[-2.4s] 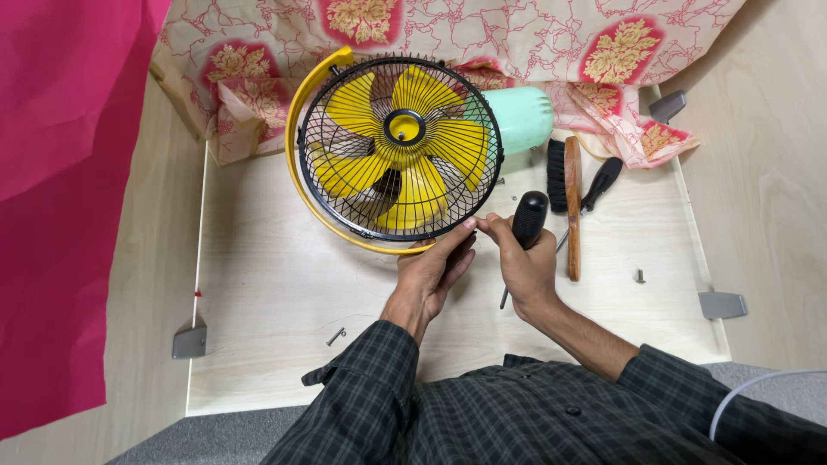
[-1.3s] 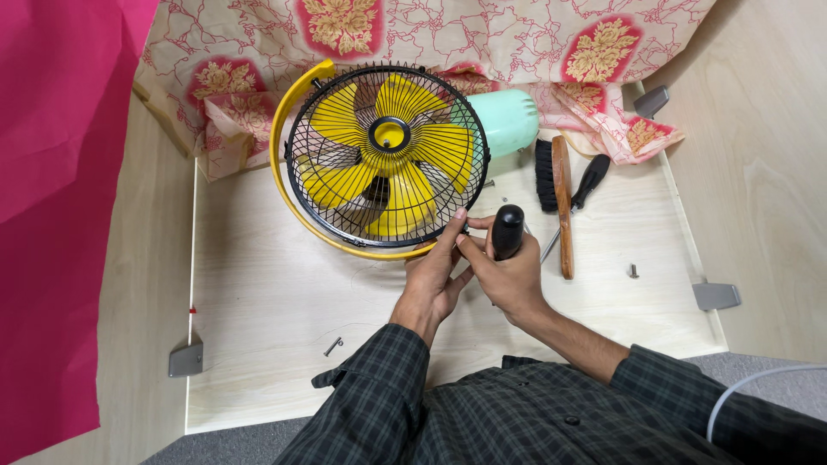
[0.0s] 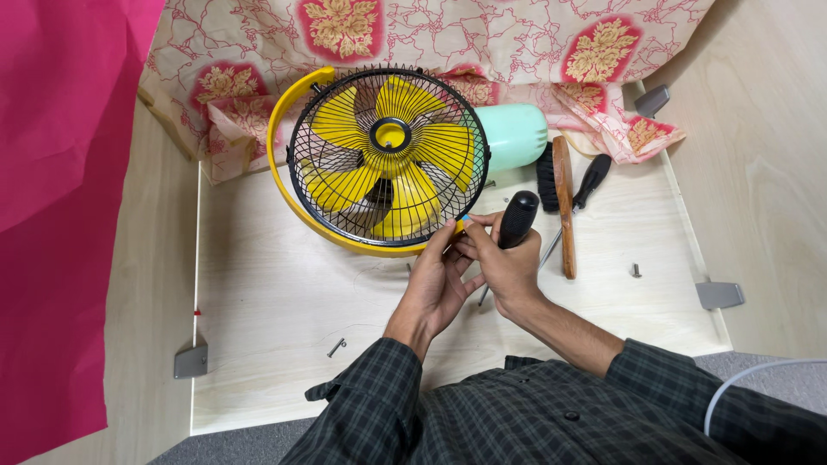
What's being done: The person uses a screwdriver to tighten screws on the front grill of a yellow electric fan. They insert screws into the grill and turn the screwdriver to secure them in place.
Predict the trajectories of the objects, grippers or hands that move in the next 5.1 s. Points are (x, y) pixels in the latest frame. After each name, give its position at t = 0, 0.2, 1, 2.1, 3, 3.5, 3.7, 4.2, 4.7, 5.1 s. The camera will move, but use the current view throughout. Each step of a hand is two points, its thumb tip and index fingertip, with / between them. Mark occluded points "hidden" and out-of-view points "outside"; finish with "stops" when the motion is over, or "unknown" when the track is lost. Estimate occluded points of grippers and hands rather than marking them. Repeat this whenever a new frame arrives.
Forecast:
large black-handled screwdriver: (513, 230) (512, 229) (519, 228) (518, 231) (554, 216) (561, 201) (554, 199) (549, 196) stops
left hand: (448, 222)/(471, 229) (447, 220)/(472, 227) (468, 219)/(465, 236) (464, 216)/(464, 227) (466, 226)/(460, 240) (460, 230)/(455, 247) (455, 230)/(453, 249) (448, 230)/(448, 250) stops
right hand: (471, 224)/(486, 244) (463, 222)/(481, 243) (470, 225)/(492, 244) (477, 223)/(487, 236) (536, 192)/(530, 213) (565, 169)/(555, 192) (556, 168)/(546, 190) (549, 166)/(540, 188) (554, 165)/(544, 188) (545, 168)/(538, 188)

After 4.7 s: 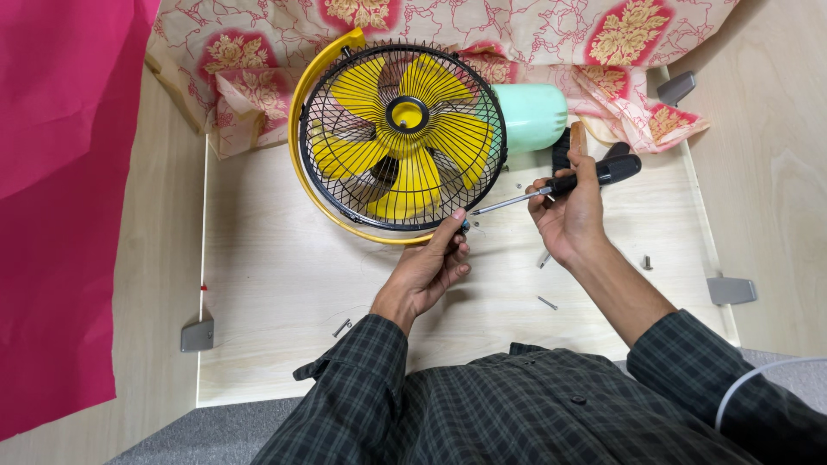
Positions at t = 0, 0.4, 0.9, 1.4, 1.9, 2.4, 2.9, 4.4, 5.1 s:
large black-handled screwdriver: (569, 182) (563, 183) (560, 177) (561, 176) (558, 179) (560, 172) (554, 173) (542, 162) (551, 166)
right hand: (574, 151)/(562, 174) (564, 153)/(556, 175) (557, 163)/(549, 172) (556, 165)/(553, 171) (553, 170)/(548, 175) (551, 165)/(548, 171) (548, 161)/(536, 172) (547, 155)/(516, 154) (535, 161)/(530, 163)

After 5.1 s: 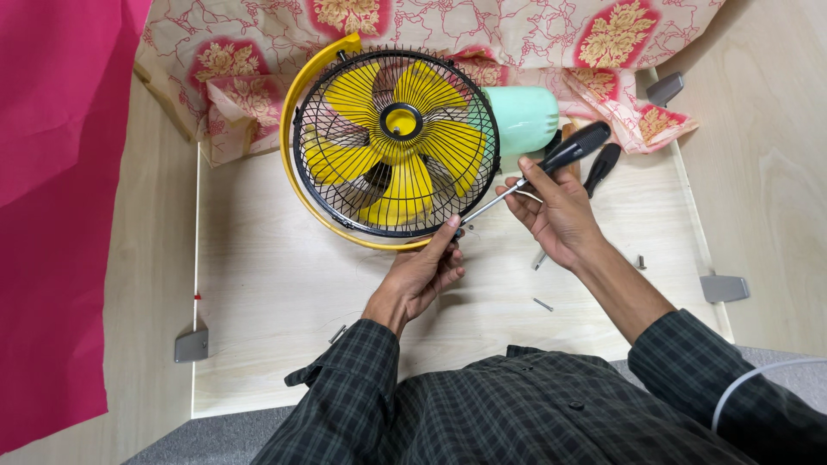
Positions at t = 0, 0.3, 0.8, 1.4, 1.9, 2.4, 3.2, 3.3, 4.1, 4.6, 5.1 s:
large black-handled screwdriver: (543, 169) (547, 180) (544, 172) (539, 171) (545, 177) (547, 181) (558, 178) stops
left hand: (454, 223)/(458, 244) (454, 224)/(459, 241) (455, 222)/(459, 244) (455, 227)/(457, 248) (456, 226)/(459, 246) (457, 224)/(461, 246) (459, 219)/(473, 234) stops
right hand: (527, 164)/(522, 166) (526, 158)/(523, 172) (541, 159)/(520, 168) (532, 169)/(524, 172) (549, 173)/(528, 164) (543, 174)/(532, 169) (553, 171)/(535, 166) (559, 175)/(533, 170) (553, 177)/(532, 170) (543, 173)/(540, 181) (549, 172)/(539, 172)

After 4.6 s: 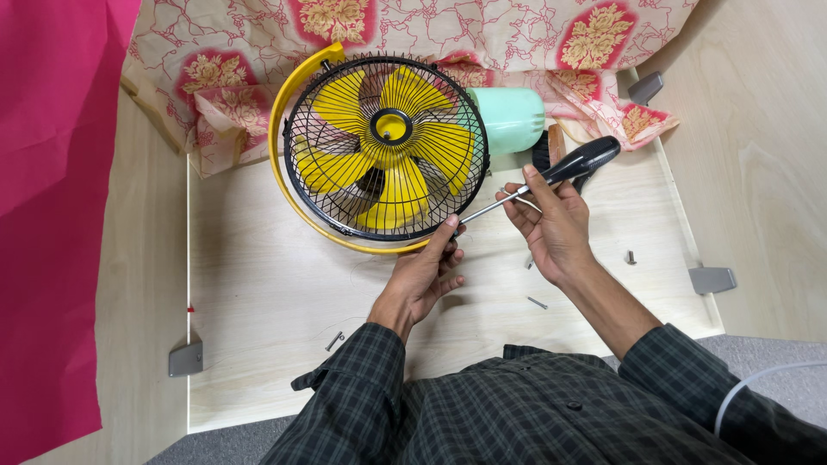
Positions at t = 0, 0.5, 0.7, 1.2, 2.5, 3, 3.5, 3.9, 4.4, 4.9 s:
right hand: (532, 172)/(529, 180) (538, 171)/(528, 172) (533, 168)/(531, 173) (536, 171)/(531, 171) (548, 169)/(531, 169) (550, 167)/(536, 170) (561, 171)/(541, 169) (553, 169)/(532, 166) (541, 165)/(523, 167) (541, 168)/(523, 169)

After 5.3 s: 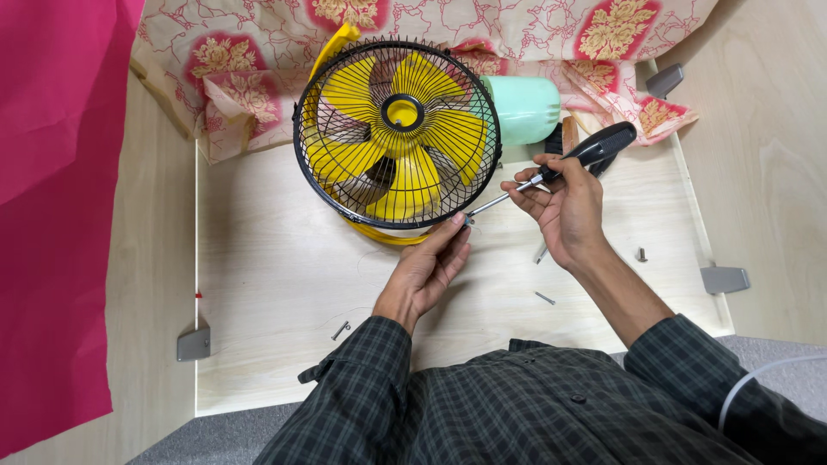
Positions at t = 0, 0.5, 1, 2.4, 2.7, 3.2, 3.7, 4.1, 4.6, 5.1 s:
large black-handled screwdriver: (562, 165) (559, 168) (558, 170) (565, 162) (563, 163) (572, 148) (565, 141) stops
right hand: (557, 160)/(539, 161) (554, 160)/(539, 162) (549, 168)/(547, 165) (548, 174)/(548, 160) (544, 177)/(548, 164) (548, 170)/(549, 157) (551, 170)/(553, 153) (548, 172)/(551, 155) (559, 138)/(548, 151) (551, 138)/(530, 147)

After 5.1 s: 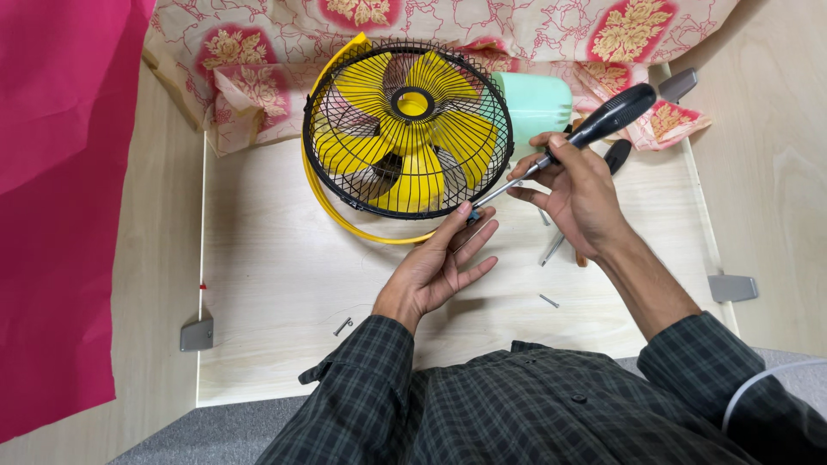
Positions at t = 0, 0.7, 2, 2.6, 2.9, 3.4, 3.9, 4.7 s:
right hand: (561, 140)/(540, 149) (558, 139)/(537, 124) (579, 132)/(545, 127) (562, 134)/(548, 132) (552, 134)/(549, 137) (564, 149)/(548, 129) (535, 146)/(543, 149) (556, 157)/(552, 139)

